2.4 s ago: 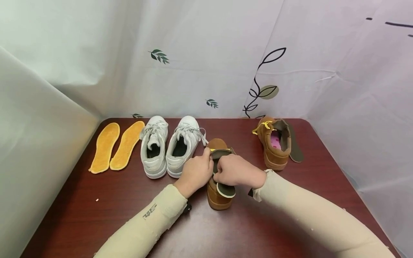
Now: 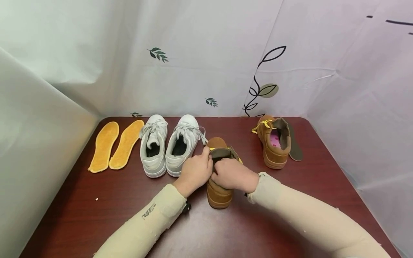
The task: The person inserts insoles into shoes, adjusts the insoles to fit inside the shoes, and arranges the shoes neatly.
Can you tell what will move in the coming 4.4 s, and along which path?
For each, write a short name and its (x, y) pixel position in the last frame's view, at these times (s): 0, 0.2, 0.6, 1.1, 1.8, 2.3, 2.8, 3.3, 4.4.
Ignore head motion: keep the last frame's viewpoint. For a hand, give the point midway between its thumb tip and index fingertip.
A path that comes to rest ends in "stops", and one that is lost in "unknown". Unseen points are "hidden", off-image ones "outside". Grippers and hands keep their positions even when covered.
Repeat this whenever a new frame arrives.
brown shoe with yellow laces: (219, 173) (219, 174) (220, 174) (220, 173) (221, 173) (220, 173) (227, 160) (239, 143) (250, 142)
dark olive insole: (217, 165) (218, 164) (218, 164) (218, 165) (220, 171) (220, 174) (228, 164) (241, 149) (252, 141)
left hand: (206, 157) (206, 157) (206, 156) (206, 156) (208, 155) (203, 159) (210, 156) (224, 141) (239, 144)
right hand: (214, 179) (215, 181) (221, 186) (219, 188) (220, 200) (219, 199) (226, 189) (240, 170) (253, 159)

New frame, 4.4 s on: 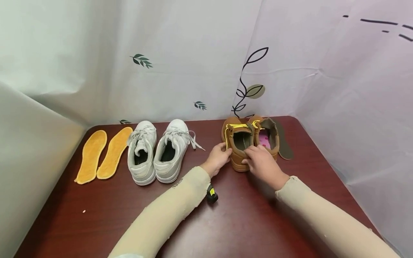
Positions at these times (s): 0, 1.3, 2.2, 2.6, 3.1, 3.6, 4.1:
brown shoe with yellow laces and pink lining: (265, 138) (265, 141) (265, 142) (266, 143) (272, 134) (273, 128) (252, 130)
left hand: (228, 146) (211, 163) (199, 171) (197, 172) (197, 172) (199, 168) (202, 168)
right hand: (242, 160) (262, 152) (269, 164) (269, 165) (271, 156) (274, 156) (256, 165)

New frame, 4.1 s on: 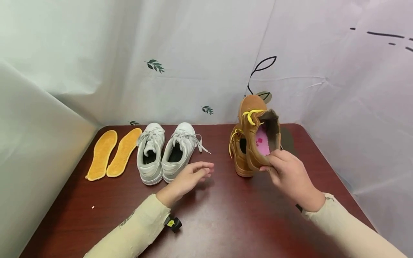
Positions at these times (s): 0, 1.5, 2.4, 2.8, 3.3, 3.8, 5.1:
brown shoe with yellow laces and pink lining: (259, 133) (216, 170) (215, 173) stops
left hand: (209, 169) (206, 169) (203, 167) (203, 165) (205, 157) stops
right hand: (262, 168) (216, 205) (212, 206) (212, 206) (211, 205) (212, 205) (237, 160)

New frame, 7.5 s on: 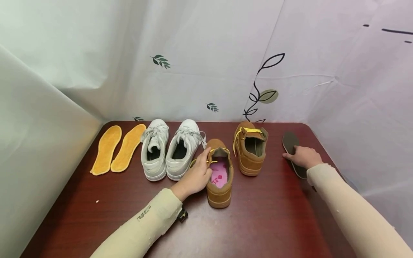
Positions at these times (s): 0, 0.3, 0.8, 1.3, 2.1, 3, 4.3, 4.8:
dark olive insole: (295, 154) (292, 152) (294, 156) (297, 154) (294, 151) (263, 168) (220, 180) (217, 186)
right hand: (290, 152) (289, 152) (290, 154) (294, 153) (293, 150) (264, 166) (225, 180) (219, 185)

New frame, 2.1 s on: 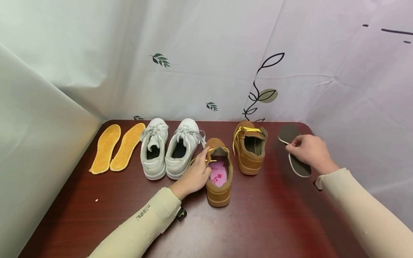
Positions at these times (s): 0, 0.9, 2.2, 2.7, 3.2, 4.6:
dark olive insole: (294, 150) (267, 165) (229, 180) (227, 185) (226, 183) (221, 179)
right hand: (292, 149) (263, 165) (224, 179) (218, 184) (221, 184) (218, 185)

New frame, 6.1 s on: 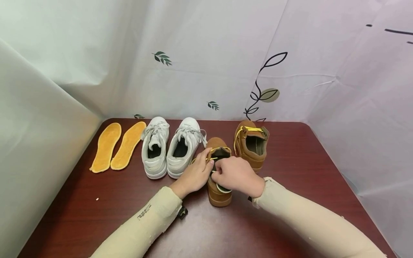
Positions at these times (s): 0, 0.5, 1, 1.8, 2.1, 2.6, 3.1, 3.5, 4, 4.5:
dark olive insole: (221, 173) (218, 172) (219, 162) (218, 170) (218, 166) (219, 162) (219, 168) stops
right hand: (217, 179) (216, 184) (218, 181) (217, 181) (217, 182) (216, 180) (218, 181) (220, 188) (216, 195) (223, 197)

